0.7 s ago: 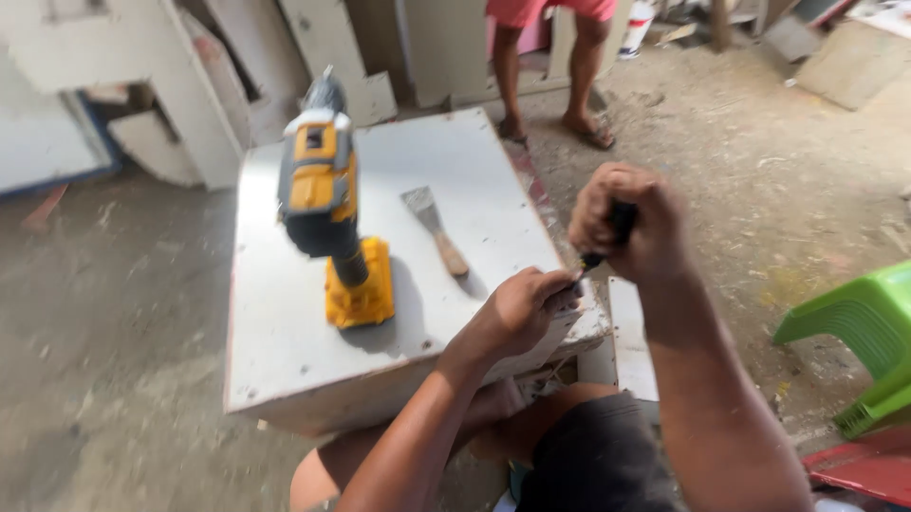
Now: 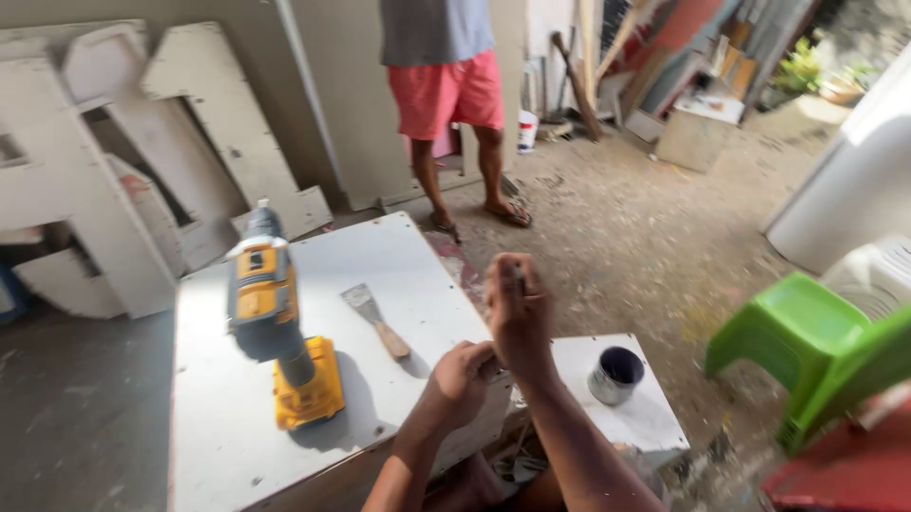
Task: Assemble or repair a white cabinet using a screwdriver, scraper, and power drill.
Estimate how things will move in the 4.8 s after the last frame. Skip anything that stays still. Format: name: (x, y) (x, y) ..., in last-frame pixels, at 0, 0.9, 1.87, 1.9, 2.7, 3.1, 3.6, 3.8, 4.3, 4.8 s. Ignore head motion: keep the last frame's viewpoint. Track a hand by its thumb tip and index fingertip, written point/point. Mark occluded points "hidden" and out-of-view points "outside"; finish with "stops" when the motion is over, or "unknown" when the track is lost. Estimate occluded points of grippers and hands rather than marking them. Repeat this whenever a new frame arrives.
yellow and black cordless drill: (278, 324) (278, 324) (403, 269) (420, 266) (621, 281) (663, 275) (594, 299) (584, 296) (582, 298) (592, 321)
black and yellow screwdriver: (510, 316) (407, 272) hidden hidden (424, 302) (384, 288) (325, 313) (325, 313) (330, 270) (329, 282)
wooden-handled metal scraper: (377, 323) (377, 323) (377, 323) (377, 323) (377, 323) (377, 323) (377, 323) (377, 323) (377, 323) (347, 335)
left hand: (494, 365)/(502, 364) (63, 275)/(104, 265) (323, 188)/(328, 215) (340, 185)/(349, 215) (499, 241)/(505, 199) (428, 304)/(435, 310) (449, 290)/(435, 272) (502, 284)/(505, 243) (383, 274)/(375, 263) (335, 280)/(331, 282)
right hand: (503, 258)/(494, 284) (408, 294)/(404, 273) (393, 305)/(402, 278) (405, 299)/(414, 276) (601, 302)/(596, 257) (640, 308)/(632, 248) (572, 335)/(560, 295) (568, 332)/(557, 286) (573, 335)/(551, 309) (582, 365)/(560, 361)

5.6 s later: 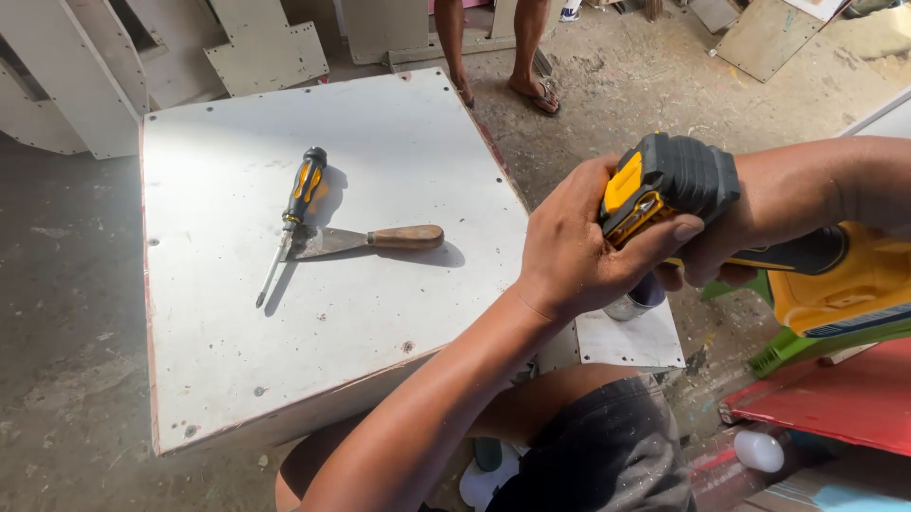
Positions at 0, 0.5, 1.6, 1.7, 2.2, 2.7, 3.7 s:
yellow and black cordless drill: (719, 220) (724, 223) (721, 233) (723, 236) (724, 230) (727, 226) (738, 222)
left hand: (685, 231)/(636, 186) (690, 225)/(638, 190) (693, 229)/(652, 185) (695, 233)/(655, 186) (694, 231)/(652, 187) (700, 227)/(654, 180) (705, 227)/(659, 178)
right hand: (701, 285)/(671, 287) (703, 286)/(671, 290) (704, 286)/(669, 285) (705, 290)/(664, 285) (696, 286)/(689, 279) (702, 282)/(661, 274) (708, 287)/(661, 277)

